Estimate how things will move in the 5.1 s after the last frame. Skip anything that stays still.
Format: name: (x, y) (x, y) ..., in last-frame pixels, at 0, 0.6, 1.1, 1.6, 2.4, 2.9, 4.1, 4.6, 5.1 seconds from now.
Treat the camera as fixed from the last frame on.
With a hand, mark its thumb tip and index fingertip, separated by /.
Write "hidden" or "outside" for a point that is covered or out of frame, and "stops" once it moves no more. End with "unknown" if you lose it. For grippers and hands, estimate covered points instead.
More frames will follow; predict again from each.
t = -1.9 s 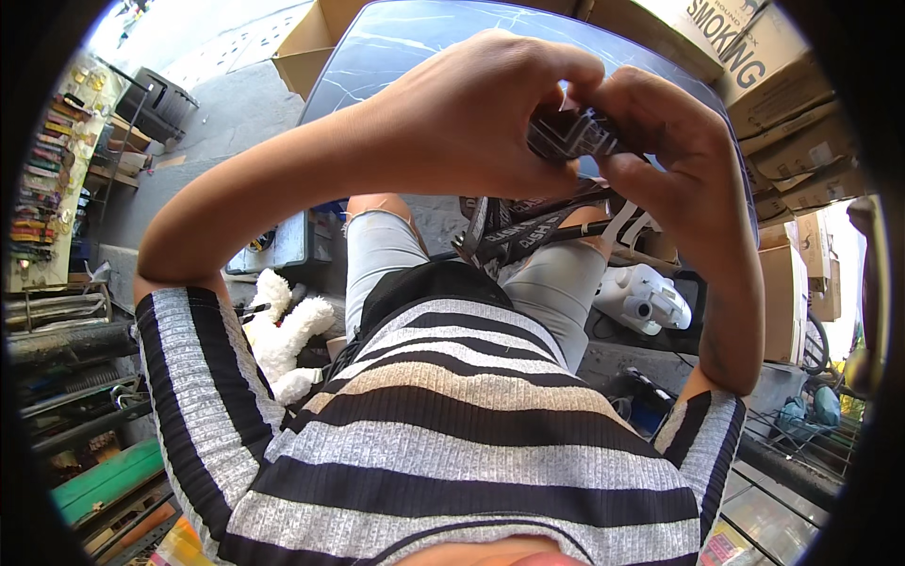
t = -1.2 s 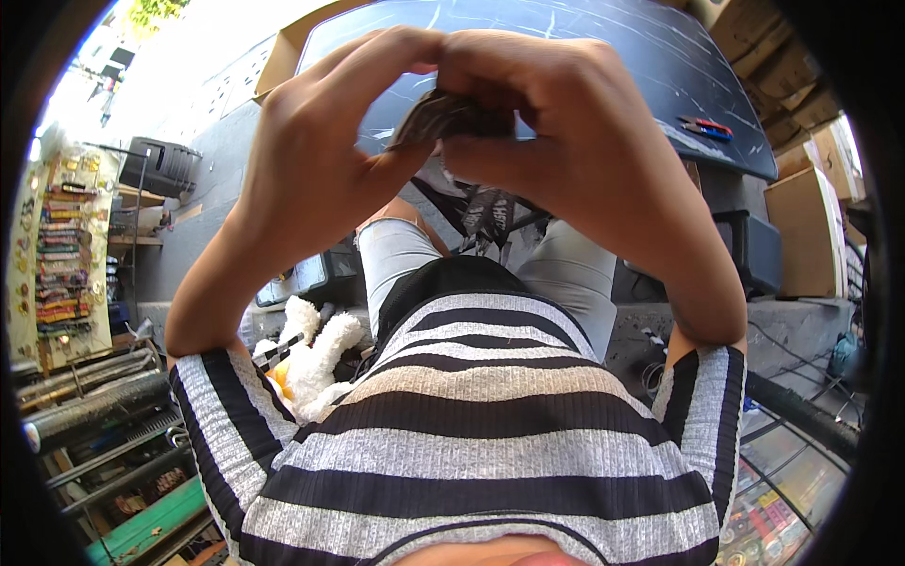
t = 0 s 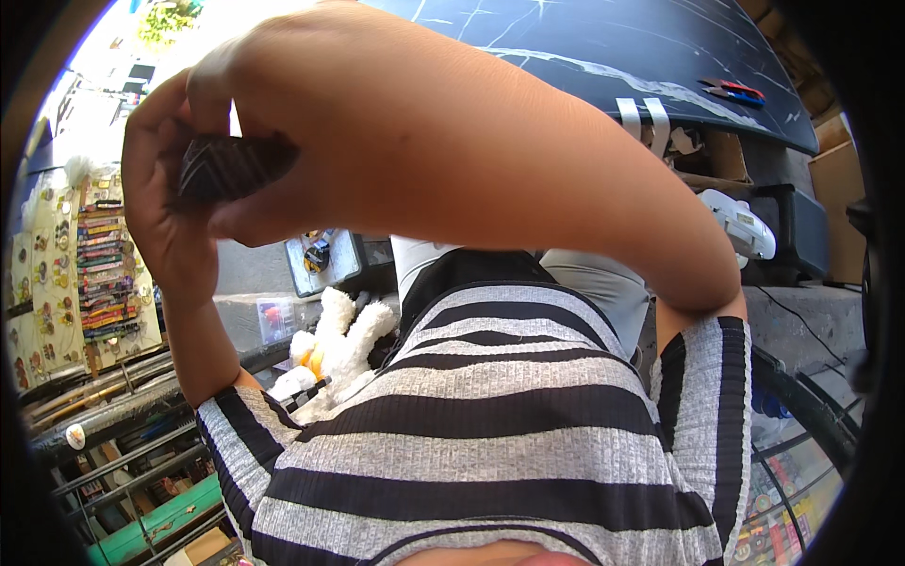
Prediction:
bunch of brown patterned medal lanyards: (233, 167) (226, 242) (221, 228) (294, 147) (337, 162) (315, 171) (331, 136) (299, 155) (283, 165)
left hand: (204, 164)/(183, 84) (89, 291)/(79, 176) (66, 256)/(75, 149) (104, 153)/(98, 98) (326, 148)/(303, 79) (268, 131)/(348, 116) unknown
right hand: (247, 225)/(210, 181) (373, 256)/(357, 235) (442, 195)/(432, 182) (435, 193)/(427, 181) (357, 128)/(317, 67) (348, 90)/(260, 58) (449, 210)/(447, 180) (446, 219)/(451, 199) (425, 220)/(424, 185)

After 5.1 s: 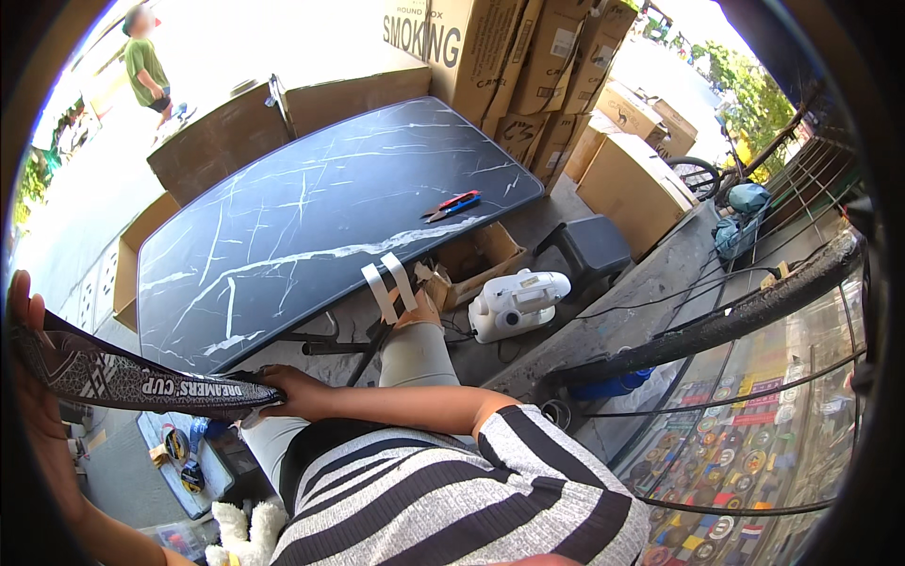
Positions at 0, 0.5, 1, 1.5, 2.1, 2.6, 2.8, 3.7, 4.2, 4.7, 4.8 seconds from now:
bunch of brown patterned medal lanyards: (149, 386) (145, 357) (133, 341) (163, 363) (202, 347) (224, 364) (208, 351) (162, 312) (175, 331) (176, 358) (181, 369)
right hand: (266, 417)/(255, 388) (280, 378)/(276, 358) (283, 387)/(280, 368) (294, 402)/(292, 388) (300, 415)/(291, 390) (300, 420)/(295, 399) (298, 421)/(293, 398) (313, 371)/(316, 359) (310, 367)/(306, 348) (303, 410)/(298, 380) (305, 411)/(299, 385)

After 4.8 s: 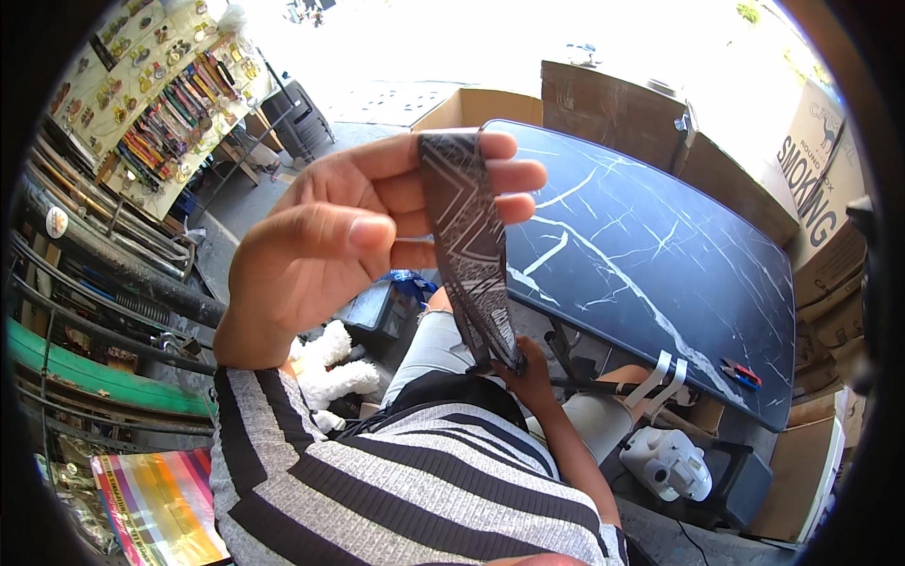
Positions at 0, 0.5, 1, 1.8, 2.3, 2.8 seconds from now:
bunch of brown patterned medal lanyards: (471, 252) (471, 277) (489, 222) (460, 223) (466, 220) (473, 229)
left hand: (387, 238)/(482, 143) (450, 257)/(509, 198) (454, 120)/(524, 111) (298, 36)/(411, 9) (307, 3)/outside (322, 18)/(429, 3)
right hand: (493, 366)/(512, 346) (493, 370)/(505, 350) (478, 355)/(492, 331) (520, 323)/(509, 320) (486, 321)/(494, 305) (514, 326)/(526, 302)

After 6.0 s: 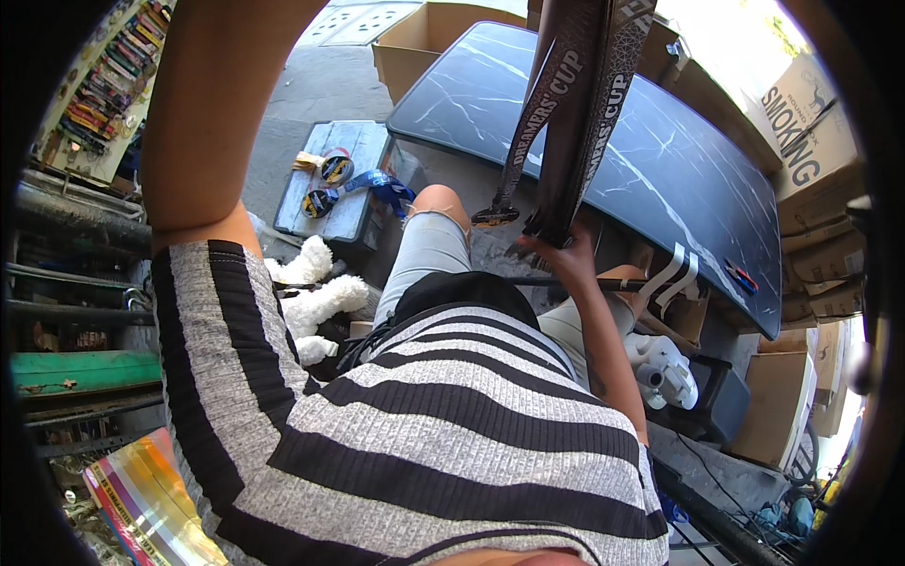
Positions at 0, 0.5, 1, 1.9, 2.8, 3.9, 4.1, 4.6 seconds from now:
bunch of brown patterned medal lanyards: (580, 99) (566, 105) (553, 117) (415, 89) (434, 128) (563, 186) (553, 205) (550, 227)
right hand: (522, 240)/(535, 226) (533, 241)/(540, 229) (538, 238)/(548, 227) (427, 239)/(420, 205) (455, 294)/(448, 229) (581, 178)/(567, 159) (558, 216)/(552, 196) (558, 248)/(551, 237)

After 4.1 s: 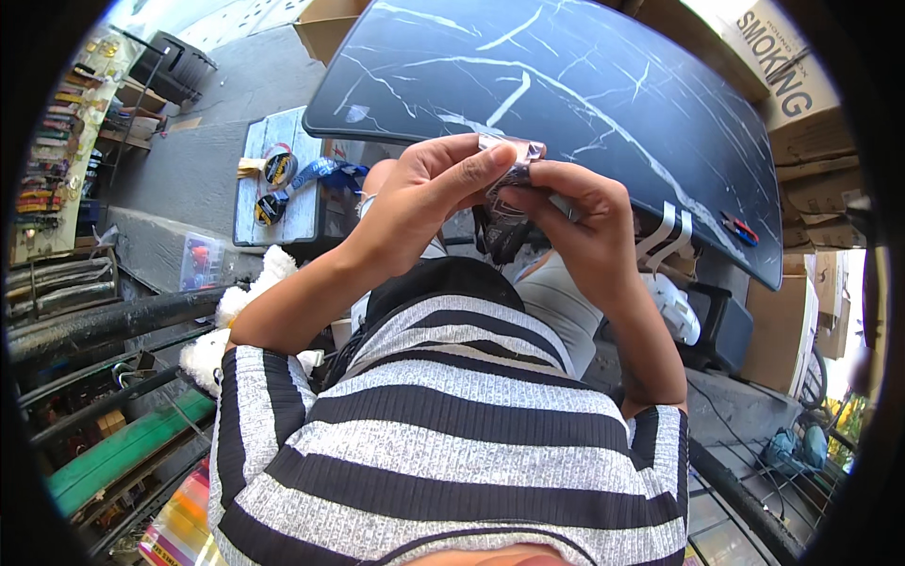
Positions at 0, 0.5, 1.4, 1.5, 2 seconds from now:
bunch of brown patterned medal lanyards: (506, 191) (511, 207) (484, 196) (482, 189) (470, 161)
single brown patterned lanyard: hidden hidden (598, 223) (601, 224) (578, 220)
left hand: (495, 155)/(526, 162) (520, 188)/(535, 200) (481, 208)/(486, 193) (463, 200)/(466, 181) (416, 135)/(435, 106)
right hand: (515, 201)/(504, 179) (523, 230)/(514, 216) (615, 220)/(595, 198) (621, 225)/(603, 195) (595, 224)/(597, 178)

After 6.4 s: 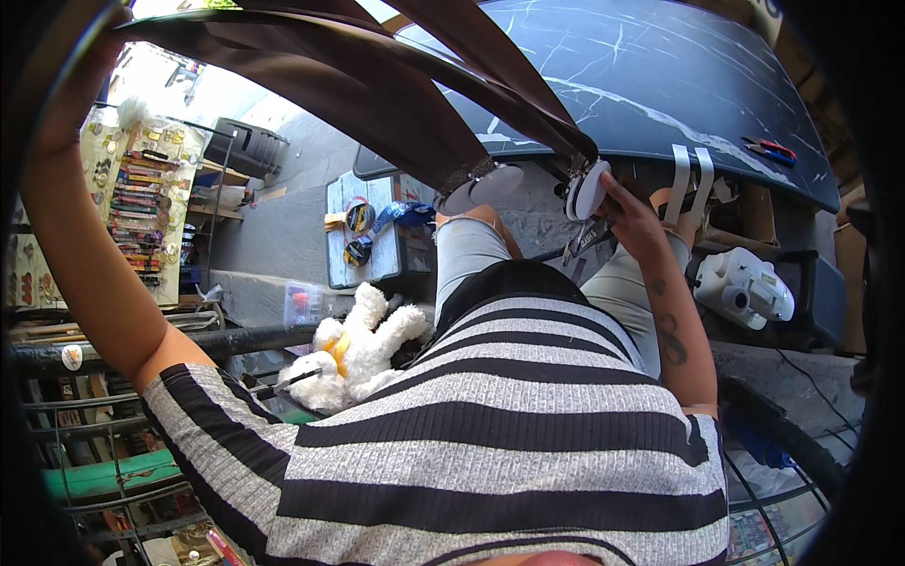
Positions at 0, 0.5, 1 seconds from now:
bunch of brown patterned medal lanyards: (375, 78) (347, 109) (381, 115)
single brown patterned lanyard: (587, 233) (589, 223) (590, 214)
right hand: (603, 175)/(595, 170) (553, 184)/(551, 176) (576, 220)/(568, 211)

